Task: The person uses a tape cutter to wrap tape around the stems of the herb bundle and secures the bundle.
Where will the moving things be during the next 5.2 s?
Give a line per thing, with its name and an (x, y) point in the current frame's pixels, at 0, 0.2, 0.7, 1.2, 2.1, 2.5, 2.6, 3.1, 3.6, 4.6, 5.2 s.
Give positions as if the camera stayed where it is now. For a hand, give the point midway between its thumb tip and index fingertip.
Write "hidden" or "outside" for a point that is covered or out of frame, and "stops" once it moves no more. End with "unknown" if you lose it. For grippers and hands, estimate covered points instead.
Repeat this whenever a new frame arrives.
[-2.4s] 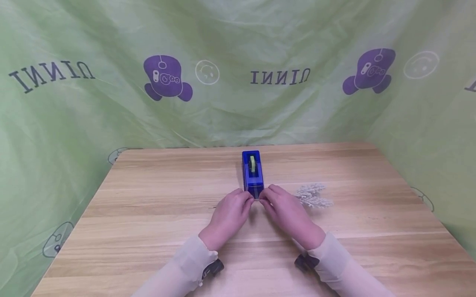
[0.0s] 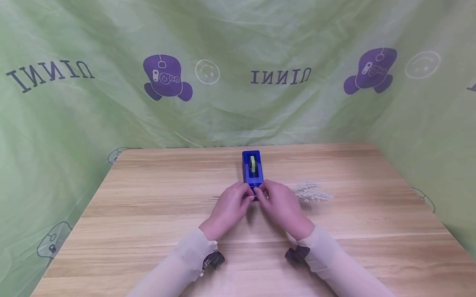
left hand: (252, 199) (253, 199) (254, 199) (250, 183) (251, 186) (251, 186) (252, 185) (251, 185) (252, 185) (248, 186) (253, 202)

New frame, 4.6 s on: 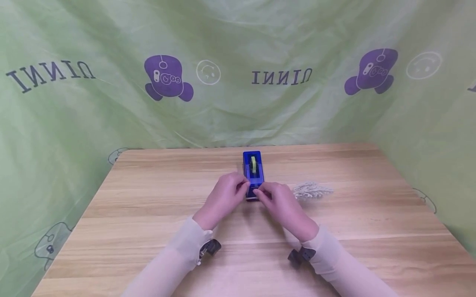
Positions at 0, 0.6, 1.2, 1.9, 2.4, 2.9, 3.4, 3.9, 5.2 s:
pale dried herb bundle: (303, 191) (307, 191) (309, 191) (309, 189) (311, 192) (312, 202) (314, 201) (313, 197) (313, 201)
left hand: (249, 186) (254, 202) stops

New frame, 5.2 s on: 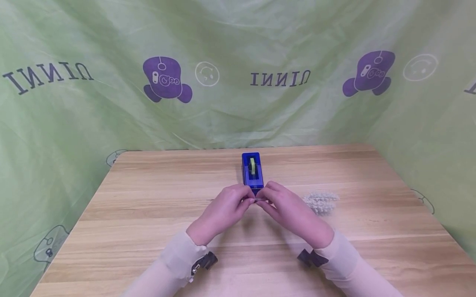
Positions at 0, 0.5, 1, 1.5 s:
left hand: (254, 202) (253, 203) (251, 205) (242, 216)
right hand: (257, 204) (259, 203) (261, 205) (272, 214)

